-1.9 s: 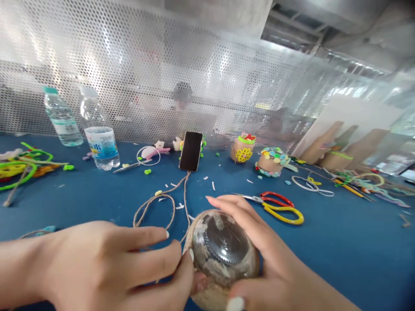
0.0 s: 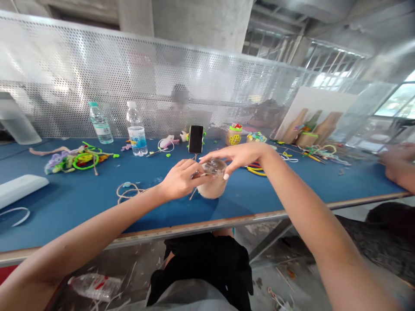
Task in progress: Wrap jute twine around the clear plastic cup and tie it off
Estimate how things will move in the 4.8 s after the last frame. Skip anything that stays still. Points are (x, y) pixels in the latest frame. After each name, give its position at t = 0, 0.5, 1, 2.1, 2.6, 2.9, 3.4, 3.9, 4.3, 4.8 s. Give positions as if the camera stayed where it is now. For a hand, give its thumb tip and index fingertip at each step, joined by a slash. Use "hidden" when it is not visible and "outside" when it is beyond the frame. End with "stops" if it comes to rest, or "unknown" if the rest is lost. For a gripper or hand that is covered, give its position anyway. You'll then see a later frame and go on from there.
left hand: (201, 175)/(213, 177) (201, 173)/(214, 174) (202, 173)/(215, 175) (202, 173)/(209, 173) (203, 171)/(206, 169) (207, 175)/(207, 163) (210, 173)/(204, 154) (210, 174)/(204, 155) stops
right hand: (225, 178)/(200, 164) (226, 179)/(203, 162) (215, 173)/(214, 150) (216, 177)/(222, 156) (229, 168)/(222, 157) (231, 163)/(219, 157) (232, 165)/(218, 161) (229, 166)/(218, 161) (222, 169)/(220, 161) (224, 171)/(222, 161)

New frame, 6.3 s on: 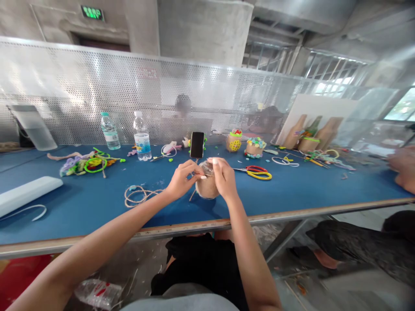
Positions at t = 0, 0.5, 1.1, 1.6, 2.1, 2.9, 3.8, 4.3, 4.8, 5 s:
twine-wrapped clear plastic cup: (207, 181) (205, 181) (208, 181) (208, 182) (208, 183) (207, 185) (213, 183) stops
jute twine: (143, 195) (142, 194) (141, 193) (141, 191) (140, 192) (142, 192) (146, 191) (147, 191) (151, 188) (152, 188)
left hand: (204, 173)/(202, 176) (199, 171)/(202, 176) (197, 170)/(201, 175) (196, 170)/(202, 175) (197, 169)/(200, 173) (198, 170)/(202, 175) (205, 177)/(208, 179) (210, 179)/(210, 180) (204, 176)/(210, 175) (206, 176)/(209, 177)
right hand: (215, 159)/(205, 161) (205, 151)/(205, 165) (205, 156)/(200, 167) (203, 149)/(201, 168) (204, 153)/(200, 168) (200, 154)/(198, 155) (208, 156)/(206, 168) (212, 147)/(205, 159) (210, 155)/(213, 172) (210, 157)/(208, 172)

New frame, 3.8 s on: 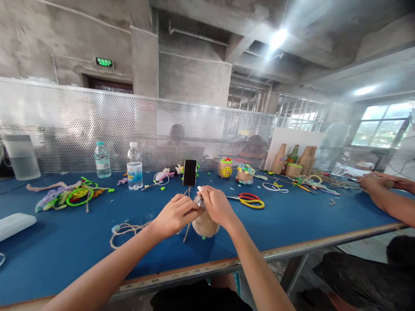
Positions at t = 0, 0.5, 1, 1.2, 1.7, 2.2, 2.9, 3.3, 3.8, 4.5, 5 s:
jute twine: (134, 231) (135, 230) (140, 226) (141, 226) (142, 226) (143, 227) (142, 226) (144, 226) (146, 226) (146, 224) (152, 221)
left hand: (198, 211)/(201, 213) (203, 213)/(203, 214) (197, 211)/(202, 209) (199, 210)/(202, 210) (199, 210)/(202, 213) (198, 210)/(203, 215) (196, 208)/(206, 210) (199, 208)/(207, 211) (199, 207)/(206, 212) (199, 207)/(206, 212) (205, 201)/(203, 185)
right hand: (201, 187)/(199, 200) (204, 180)/(198, 190) (203, 187)/(206, 205) (203, 189)/(201, 204) (198, 191)/(197, 203) (200, 192)/(193, 201) (213, 205)/(213, 188) (216, 210)/(210, 196) (217, 210)/(210, 199) (221, 210)/(212, 195) (225, 195)/(214, 191)

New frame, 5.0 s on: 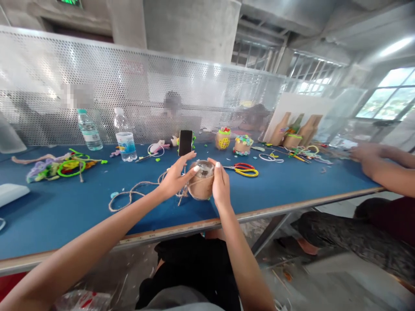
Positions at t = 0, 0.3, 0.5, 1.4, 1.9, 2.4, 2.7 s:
jute twine: (143, 187) (144, 187) (144, 188) (162, 185) stops
left hand: (197, 168)/(196, 153) (199, 172)/(198, 157) (199, 173)/(197, 158) (199, 178)/(204, 165) (203, 179)/(207, 171) (203, 179)/(208, 173) (202, 178)/(204, 171)
right hand: (218, 162)/(207, 159) (220, 164)/(208, 161) (221, 165)/(208, 163) (206, 178)/(208, 164) (212, 181)/(211, 167) stops

